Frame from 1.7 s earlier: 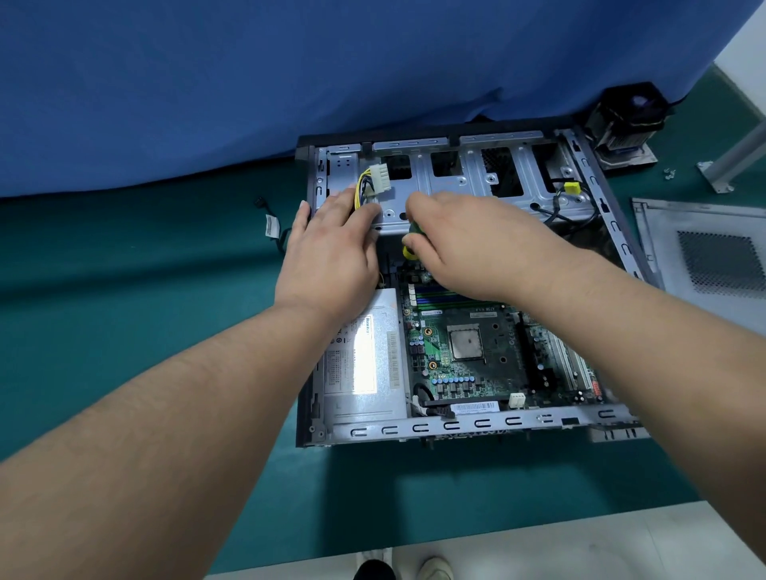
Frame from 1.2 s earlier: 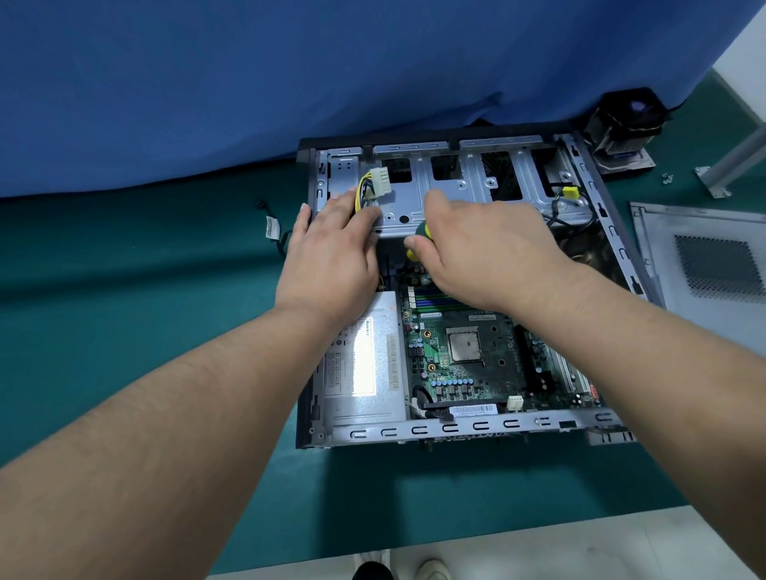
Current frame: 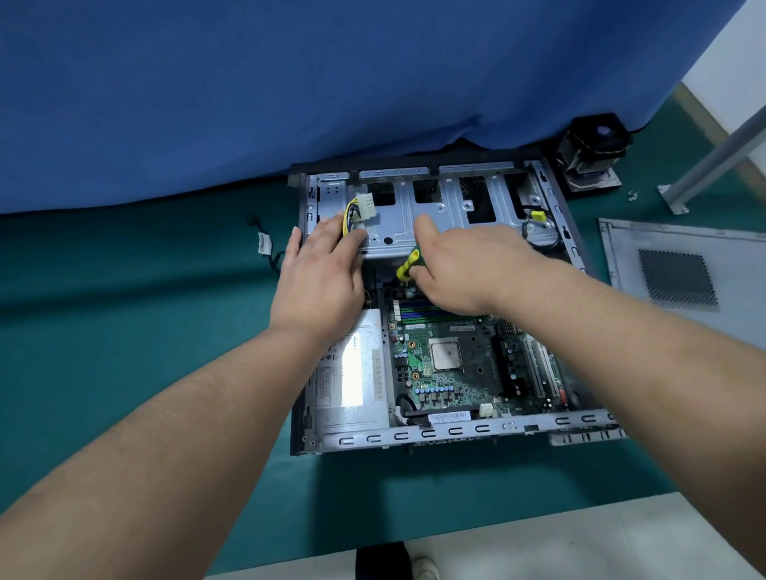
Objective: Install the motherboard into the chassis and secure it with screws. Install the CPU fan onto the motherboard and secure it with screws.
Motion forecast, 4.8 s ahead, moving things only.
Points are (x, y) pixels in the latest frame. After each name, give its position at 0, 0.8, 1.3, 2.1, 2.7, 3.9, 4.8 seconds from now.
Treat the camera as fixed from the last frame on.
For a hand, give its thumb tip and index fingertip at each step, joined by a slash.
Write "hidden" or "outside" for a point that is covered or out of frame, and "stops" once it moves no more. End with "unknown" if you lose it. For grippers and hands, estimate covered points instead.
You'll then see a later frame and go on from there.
yellow and green screwdriver: (408, 268) (459, 248) (542, 271) (596, 271) (621, 264) stops
thin cable with small white connector: hidden hidden hidden hidden hidden (525, 396) (520, 363)
left hand: (352, 255)/(360, 231) (353, 267)/(368, 228) (506, 228)/(504, 262) (522, 239)/(489, 203) (514, 231)/(484, 202) (424, 345)/(421, 336) (438, 336)/(440, 333)
right hand: (404, 256)/(429, 238) (475, 248)/(482, 251) (555, 329)/(551, 312) (586, 289)/(597, 299) (584, 199)/(579, 197) (515, 386)/(503, 385) (523, 355)/(518, 361)

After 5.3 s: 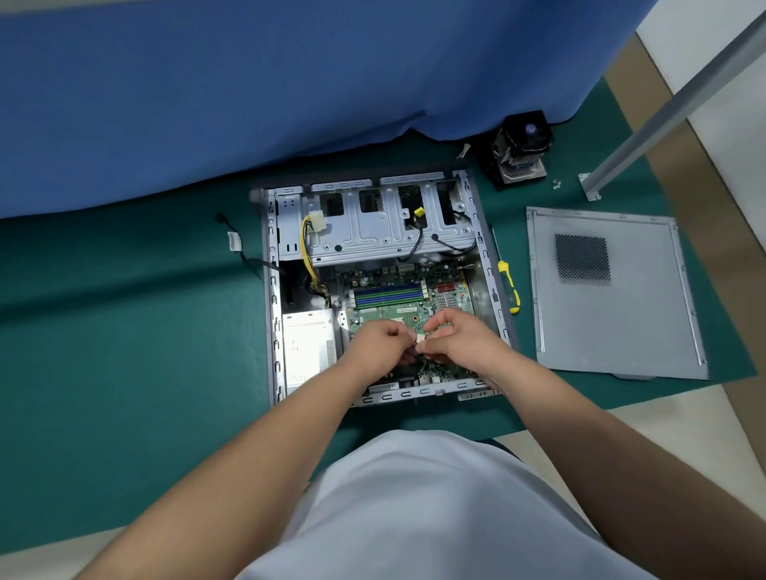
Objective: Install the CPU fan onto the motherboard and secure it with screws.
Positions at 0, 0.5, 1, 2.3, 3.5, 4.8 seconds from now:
thin cable with small white connector: (420, 338) (415, 343) (408, 348) (428, 351) (427, 353) hidden
left hand: (413, 335)/(416, 344) (413, 339)/(409, 351) (405, 341)/(401, 356) (343, 308)/(341, 300) (342, 310)/(337, 307) (342, 311)/(343, 295)
right hand: (417, 350)/(424, 333) (413, 357)/(418, 337) (414, 346)/(409, 343) (440, 350)/(442, 361) (441, 352)/(439, 358) (452, 233)/(454, 227)

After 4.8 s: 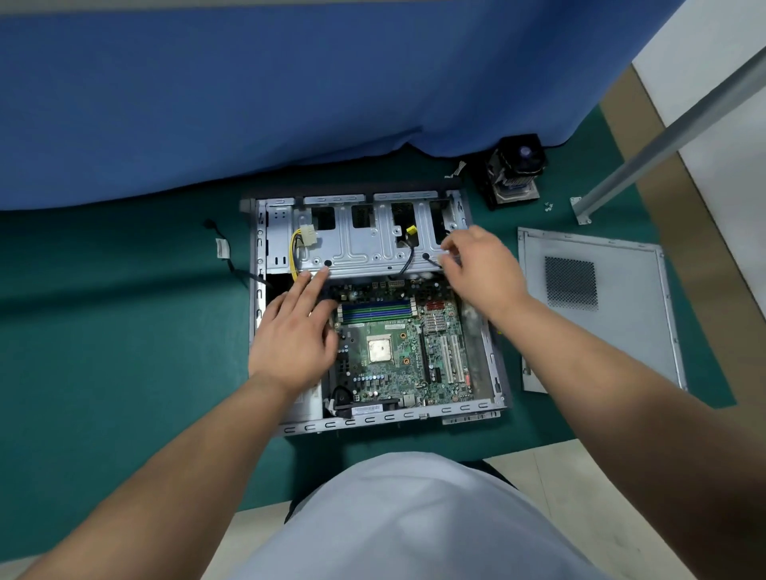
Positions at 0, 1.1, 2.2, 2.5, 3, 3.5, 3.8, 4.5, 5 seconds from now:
black cable with orange connector: hidden (444, 212) (451, 237) (458, 241) (451, 273) (450, 267) (443, 269) (425, 324) (418, 343)
left hand: (330, 328)/(332, 311) (331, 329)/(326, 329) (331, 329)/(327, 332) (335, 327)/(336, 322) (450, 248)/(452, 256) (452, 253)/(457, 243) (457, 228)/(462, 229) (439, 305)/(442, 307) (433, 323)/(431, 312)
right hand: (444, 255)/(446, 248) (462, 239)/(458, 239) (455, 254)/(467, 263) (454, 267)/(457, 267) (450, 298)/(457, 297) (455, 293)/(457, 290) (451, 309)/(453, 309) (445, 306)/(446, 298) (440, 319)/(443, 311)

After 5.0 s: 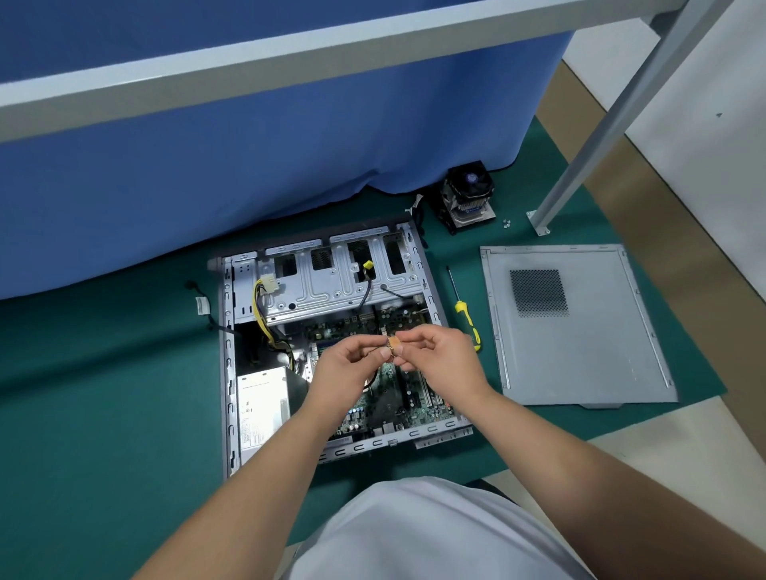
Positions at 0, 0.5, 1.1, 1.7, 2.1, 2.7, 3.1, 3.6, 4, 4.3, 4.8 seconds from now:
black cable with orange connector: (377, 371) (381, 357) (382, 371) (374, 338) (375, 344) (370, 381) stops
left hand: (389, 350)/(387, 340) (393, 353)/(391, 344) (387, 349)/(386, 340) (397, 370)/(396, 365) (419, 379)/(417, 378) (432, 406)/(439, 398) (435, 408)/(442, 398) (436, 404)/(443, 395) stops
right hand: (395, 345)/(396, 337) (394, 349)/(396, 351) (390, 351)/(389, 352) (395, 302)/(393, 291) (369, 302)/(355, 274) stops

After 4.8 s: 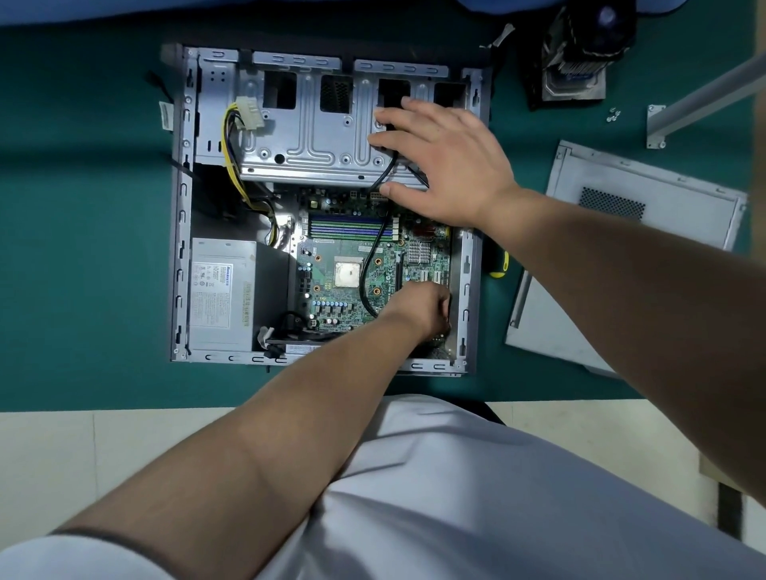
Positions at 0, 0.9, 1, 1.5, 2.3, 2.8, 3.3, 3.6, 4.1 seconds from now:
left hand: (430, 322)/(443, 319) (426, 317)/(444, 303) (426, 316)/(443, 300) (419, 316)/(442, 294) (417, 327)/(432, 317) (431, 330)/(432, 327) (427, 319)/(435, 321) (431, 321)/(437, 325) (422, 326)/(429, 323)

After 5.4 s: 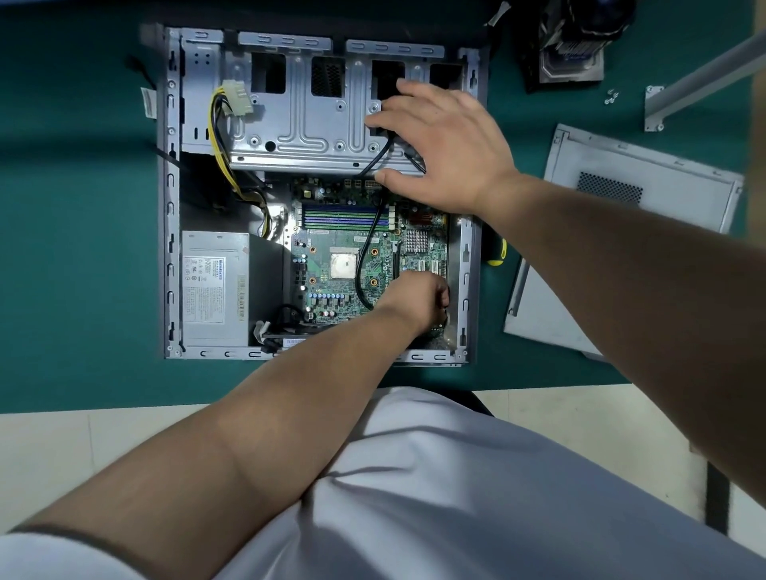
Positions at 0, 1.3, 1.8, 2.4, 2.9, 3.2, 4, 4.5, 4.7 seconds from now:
black cable with orange connector: (358, 279) (357, 280) (357, 280) (356, 281) (373, 301) (373, 300) (385, 260) (392, 254) (393, 251)
left hand: (429, 310)/(439, 312) (423, 310)/(426, 292) (439, 318)/(428, 285) (432, 308)/(428, 287) (388, 275)/(383, 261) (371, 271)/(361, 259) (366, 266)/(387, 251) (365, 237)/(405, 212) (364, 232)/(405, 218)
right hand: (384, 167)/(376, 115) (383, 166)/(377, 115) (383, 166)/(377, 116) (383, 166)/(377, 115) (381, 167)/(375, 116) (381, 169)/(375, 116) (397, 288)/(403, 278) (397, 285)/(393, 265) (410, 288)/(396, 265)

